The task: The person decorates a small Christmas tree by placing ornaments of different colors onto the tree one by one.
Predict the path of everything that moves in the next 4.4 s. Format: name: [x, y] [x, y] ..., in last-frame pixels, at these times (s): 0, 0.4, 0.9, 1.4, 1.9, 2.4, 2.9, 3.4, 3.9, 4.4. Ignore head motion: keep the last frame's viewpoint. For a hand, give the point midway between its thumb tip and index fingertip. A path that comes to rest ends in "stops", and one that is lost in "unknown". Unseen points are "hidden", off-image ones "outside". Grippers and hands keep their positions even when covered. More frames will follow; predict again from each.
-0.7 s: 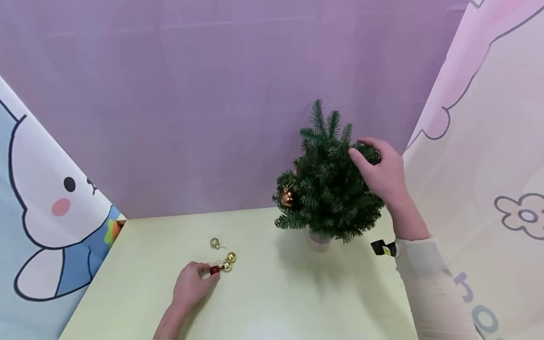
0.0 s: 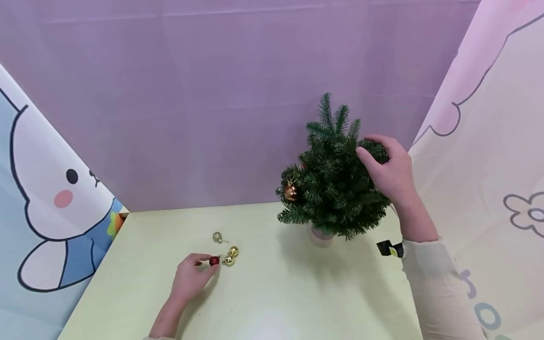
red ball ornament: [214, 261] [215, 255] [231, 236] [252, 216] [270, 198] [283, 187] [295, 182] [305, 174] [313, 172] [302, 180]
left hand: [214, 262] [215, 256] [231, 238] [252, 218] [270, 201] [283, 190] [296, 184] [305, 177] [312, 175] [303, 182]
right hand: [362, 142] [362, 143] [361, 143] [361, 144] [366, 142] [362, 145] [337, 173] [320, 181] [325, 176] unknown

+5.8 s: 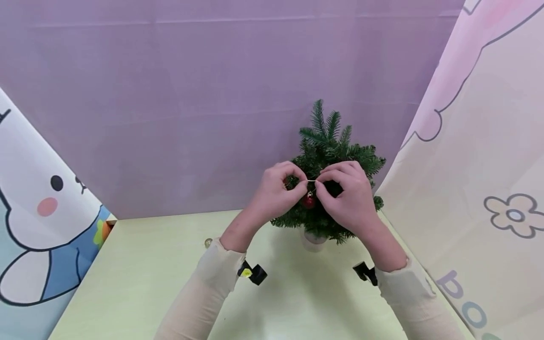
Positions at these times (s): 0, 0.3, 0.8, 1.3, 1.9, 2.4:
red ball ornament: [309, 201] [313, 197] [314, 188] [312, 187] [309, 192] [308, 192]
left hand: [306, 183] [306, 179] [312, 170] [313, 169] [305, 174] [275, 185]
right hand: [316, 183] [319, 177] [325, 167] [323, 166] [323, 168] [329, 144]

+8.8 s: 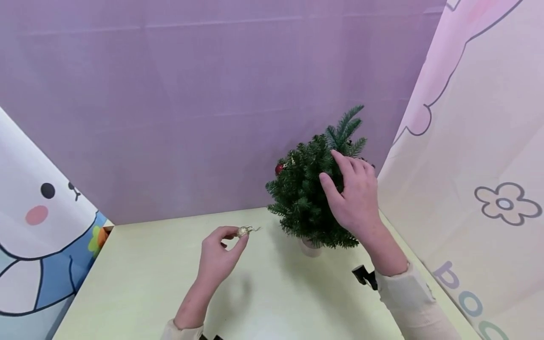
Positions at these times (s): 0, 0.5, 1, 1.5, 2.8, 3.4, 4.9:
glittery pale gold ball ornament: [242, 232] [256, 231] [264, 232] [269, 235] [276, 237] [276, 238] hidden
left hand: [243, 235] [256, 234] [264, 235] [270, 238] [278, 240] [278, 240] [294, 244]
right hand: [325, 162] [328, 163] [335, 165] [325, 204] [286, 238] [287, 238] [299, 241]

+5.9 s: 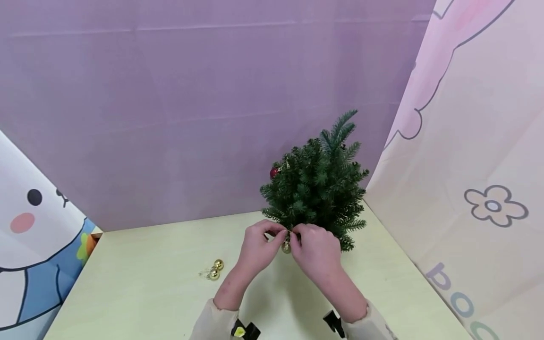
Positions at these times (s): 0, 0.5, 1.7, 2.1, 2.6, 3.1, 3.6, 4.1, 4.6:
glittery pale gold ball ornament: [286, 247] [285, 244] [294, 251] [298, 253] [304, 256] [310, 253] stops
left hand: [285, 231] [282, 230] [281, 238] [281, 239] [281, 240] [279, 246] [234, 262] [195, 271] [204, 287]
right hand: [291, 234] [289, 233] [290, 237] [289, 233] [292, 230] [291, 242] [314, 218] [352, 158] [348, 151]

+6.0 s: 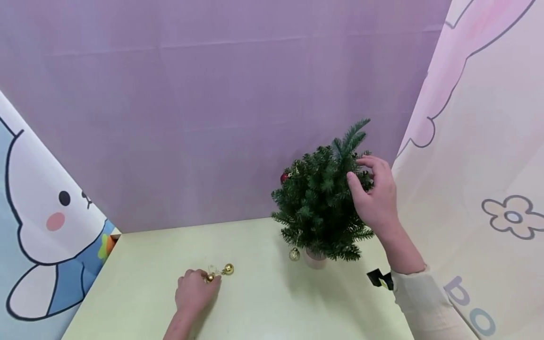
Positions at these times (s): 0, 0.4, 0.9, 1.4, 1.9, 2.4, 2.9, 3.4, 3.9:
shiny gold ball ornament: [210, 278] [207, 276] [204, 277] [207, 272] [213, 264] [221, 254] [244, 238] [259, 219] [273, 206]
left hand: [211, 277] [207, 278] [205, 279] [207, 271] [214, 265] [224, 256] [245, 240] [264, 222] [279, 208]
right hand: [352, 167] [352, 169] [362, 159] [360, 166] [360, 175] [356, 184] [351, 189] [349, 189] [344, 191]

